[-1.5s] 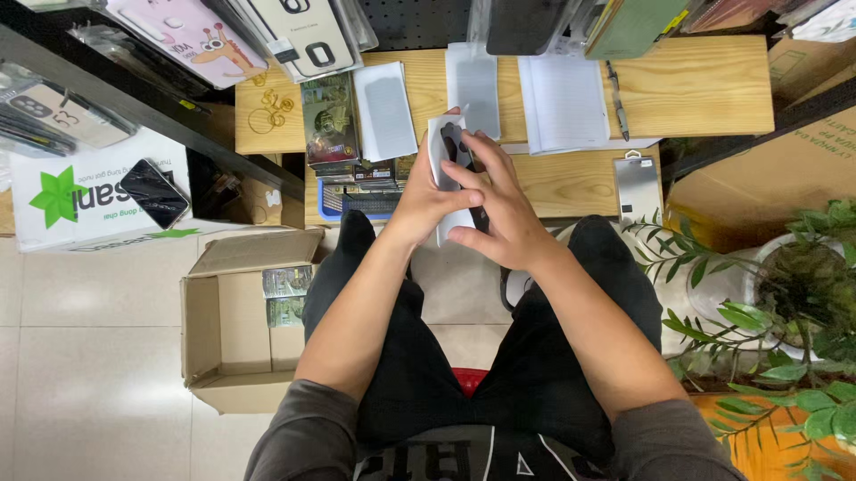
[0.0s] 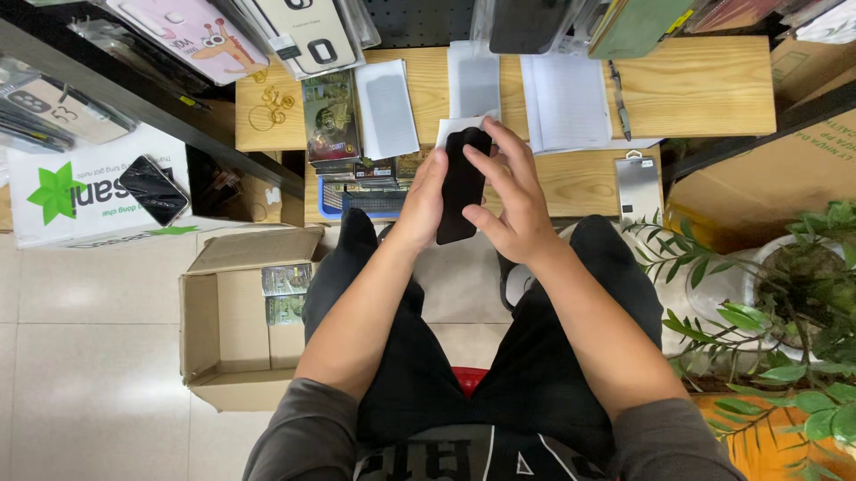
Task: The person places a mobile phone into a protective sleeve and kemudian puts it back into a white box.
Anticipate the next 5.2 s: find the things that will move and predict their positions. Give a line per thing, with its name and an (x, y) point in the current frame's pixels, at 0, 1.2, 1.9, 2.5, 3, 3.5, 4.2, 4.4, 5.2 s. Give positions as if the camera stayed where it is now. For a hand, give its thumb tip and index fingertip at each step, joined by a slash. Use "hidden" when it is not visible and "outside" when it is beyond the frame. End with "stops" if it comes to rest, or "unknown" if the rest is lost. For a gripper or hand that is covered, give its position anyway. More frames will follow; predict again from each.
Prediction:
black glass screen protector: (461, 184) (462, 185) (460, 185) (458, 186) (458, 184) (458, 185) (457, 184) (453, 182) (441, 174)
left hand: (447, 156)/(474, 134) (458, 148)/(477, 120) (459, 153)/(478, 126) (448, 149)/(466, 125) (447, 146)/(465, 122) (448, 143)/(463, 117) (449, 142)/(463, 123) (442, 138)/(467, 129) (408, 126)/(456, 131)
right hand: (462, 205)/(464, 147) (464, 195)/(462, 143) (467, 191)/(471, 138) (458, 193)/(465, 143) (453, 194)/(461, 146) (449, 194)/(459, 145) (444, 209)/(459, 144) (434, 235)/(455, 143) (433, 241)/(447, 155)

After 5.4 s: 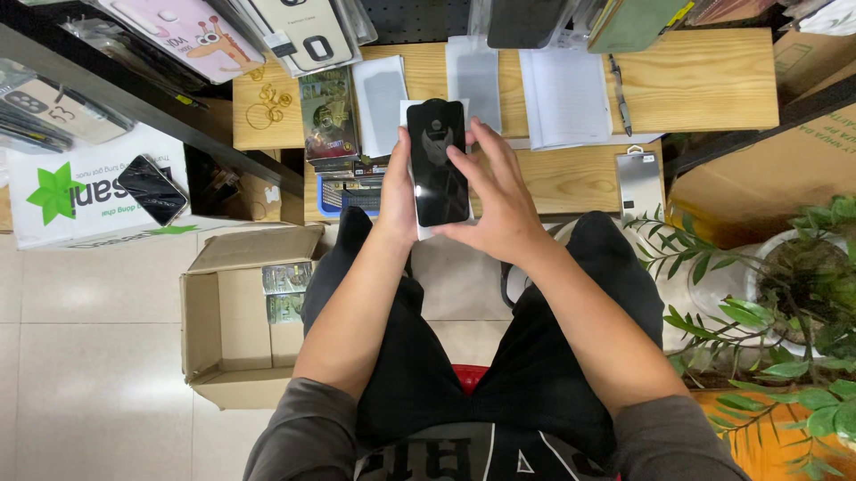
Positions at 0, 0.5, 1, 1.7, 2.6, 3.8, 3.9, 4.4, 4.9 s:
black glass screen protector: (437, 163) (421, 155) (461, 190) (435, 172) (481, 216) (583, 157) (570, 162) (543, 154) (490, 139)
white paper sleeve: (435, 168) (418, 162) (453, 192) (434, 179) (469, 223) (483, 224) (483, 229) (500, 239) (483, 198)
left hand: (401, 120)/(462, 122) (387, 126)/(455, 125) (438, 157)/(479, 166) (396, 135)/(445, 143) (472, 169)/(507, 189) (495, 215)/(487, 217) (501, 222)/(494, 225) (512, 209)/(517, 210) (485, 170)/(486, 173)
right hand: (431, 223)/(447, 148) (421, 268)/(400, 226) (473, 204)/(463, 151) (427, 250)/(405, 204) (513, 212)/(498, 135) (658, 112)/(596, 89) (637, 116)/(575, 94) (600, 115)/(560, 89) (533, 151)/(522, 120)

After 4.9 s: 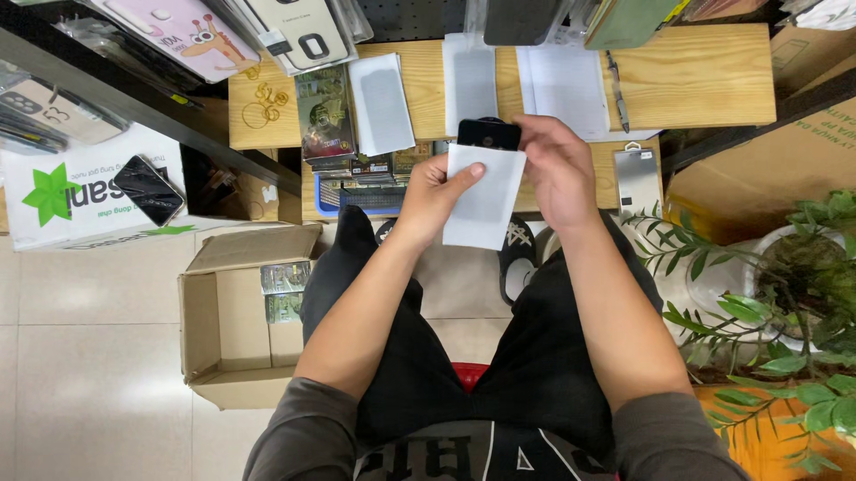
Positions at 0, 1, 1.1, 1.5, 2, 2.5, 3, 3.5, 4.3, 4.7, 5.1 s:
white paper sleeve: (481, 196) (438, 140) (455, 138) (466, 156) (471, 154) (466, 150) (468, 129) (465, 144) (448, 139) (467, 108) (454, 96)
left hand: (484, 168)/(484, 171) (409, 128)/(402, 112) (427, 138)/(404, 118) (469, 159)/(433, 145) (461, 151)/(441, 145) (447, 145)/(436, 141) (397, 129)/(426, 115) (467, 153)/(433, 138) (440, 141)/(423, 137) (433, 139)/(393, 109) (444, 150)/(433, 137)
right hand: (531, 149)/(521, 117) (483, 167)/(490, 162) (507, 149)/(515, 149) (477, 159)/(515, 140) (487, 153)/(514, 142) (499, 148)/(521, 116) (519, 135)/(520, 125) (479, 151)/(516, 141) (499, 144)/(507, 142) (520, 131)/(519, 121) (478, 136)/(475, 117)

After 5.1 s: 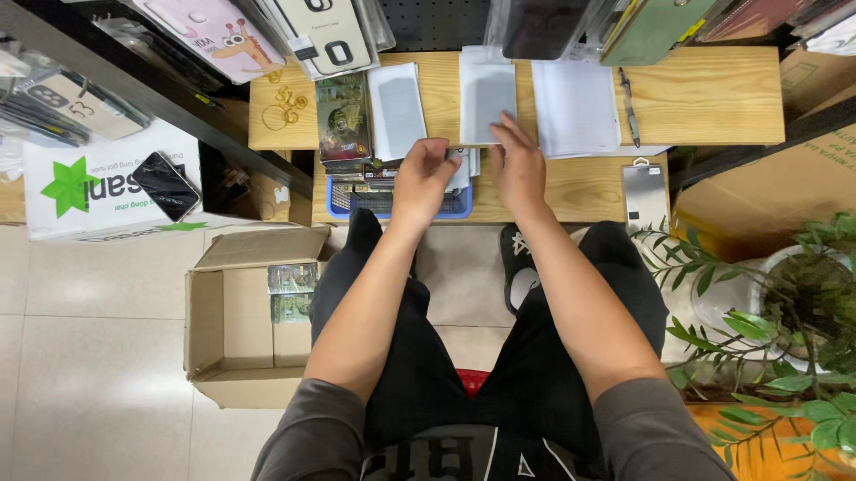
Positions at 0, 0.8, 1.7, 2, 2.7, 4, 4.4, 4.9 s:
black glass screen protector: hidden hidden hidden hidden (471, 86) (597, 149) (535, 186) (500, 212)
white paper sleeve: (397, 111) (397, 114) (445, 161) (435, 166) (457, 159) (525, 261) (516, 256) (497, 232)
left hand: (459, 158)/(449, 145) (406, 147)/(411, 160) (446, 147)/(452, 139) (451, 156)/(449, 160) (446, 156)/(464, 143) (512, 220)/(556, 251) (505, 182)/(558, 213) (487, 167)/(534, 184)
right hand: (492, 145)/(490, 128) (480, 155)/(480, 142) (469, 193)/(461, 192) (456, 198)/(454, 210) (469, 199)/(464, 197) (680, 112)/(651, 84) (596, 133)/(568, 108) (549, 157)/(518, 144)

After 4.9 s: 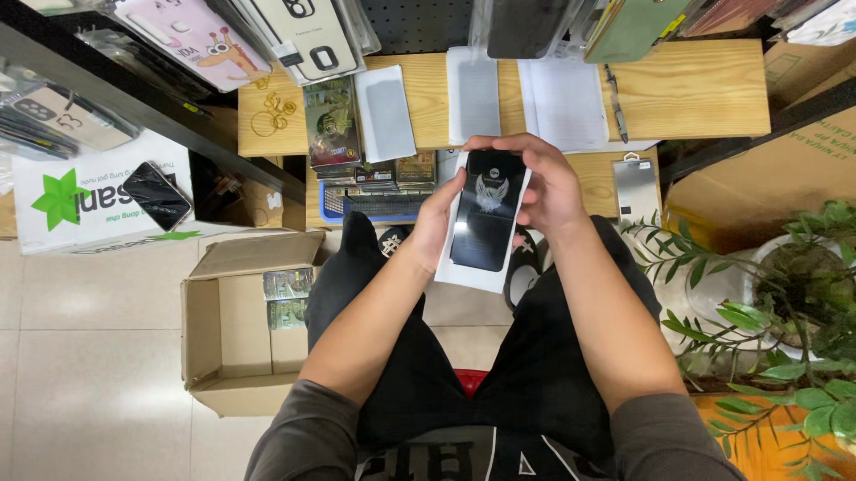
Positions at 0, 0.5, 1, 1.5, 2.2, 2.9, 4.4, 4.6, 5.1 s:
black glass screen protector: (487, 208) (472, 192) (445, 179) (408, 159) (465, 199) (452, 193) (450, 203) (435, 195) (408, 175)
white paper sleeve: (477, 227) (466, 205) (440, 193) (404, 174) (455, 206) (444, 203) (450, 203) (447, 199) (421, 183)
left hand: (472, 164)/(520, 180) (450, 149)/(496, 156) (413, 140)/(461, 142) (368, 128)/(428, 116) (446, 165)/(481, 164) (431, 147)/(472, 152) (431, 147)/(476, 166) (423, 140)/(462, 152) (389, 135)/(433, 142)
right hand: (534, 152)/(502, 140) (496, 178)/(490, 130) (445, 220)/(431, 172) (413, 268)/(394, 227) (494, 185)/(493, 127) (447, 221)/(428, 177) (474, 225)/(474, 146) (464, 247)/(446, 176) (449, 293)/(416, 240)

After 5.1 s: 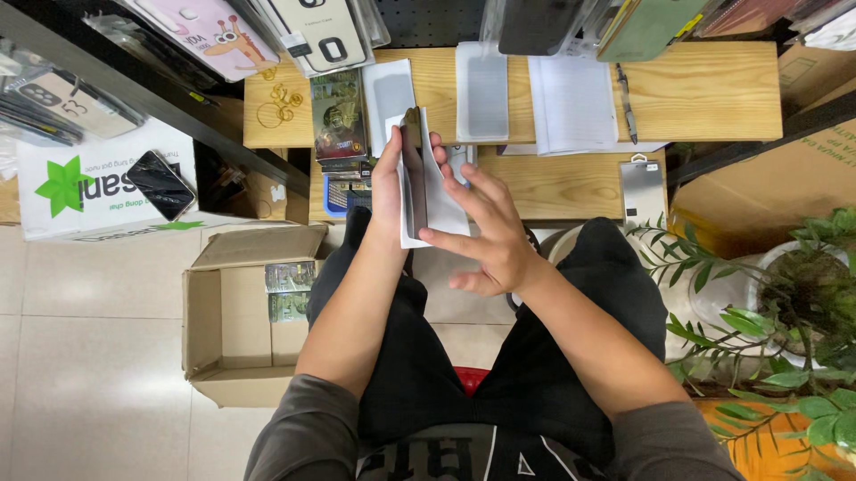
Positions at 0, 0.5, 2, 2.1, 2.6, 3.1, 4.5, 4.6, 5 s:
black glass screen protector: (415, 172) (418, 172) (416, 153) (409, 152) (424, 158) (456, 189) (447, 184) (447, 183) hidden
left hand: (396, 131)/(440, 139) (389, 130)/(446, 134) (368, 123)/(401, 110) (361, 121)/(396, 107) (378, 120)/(407, 107) (435, 137)/(447, 112) (431, 131)/(432, 117) stops
right hand: (453, 292)/(421, 238) (470, 257)/(438, 203) (467, 241)/(444, 190) (468, 234)/(448, 185) (454, 252)/(435, 205) (472, 230)/(443, 187) (468, 241)/(446, 219) stops

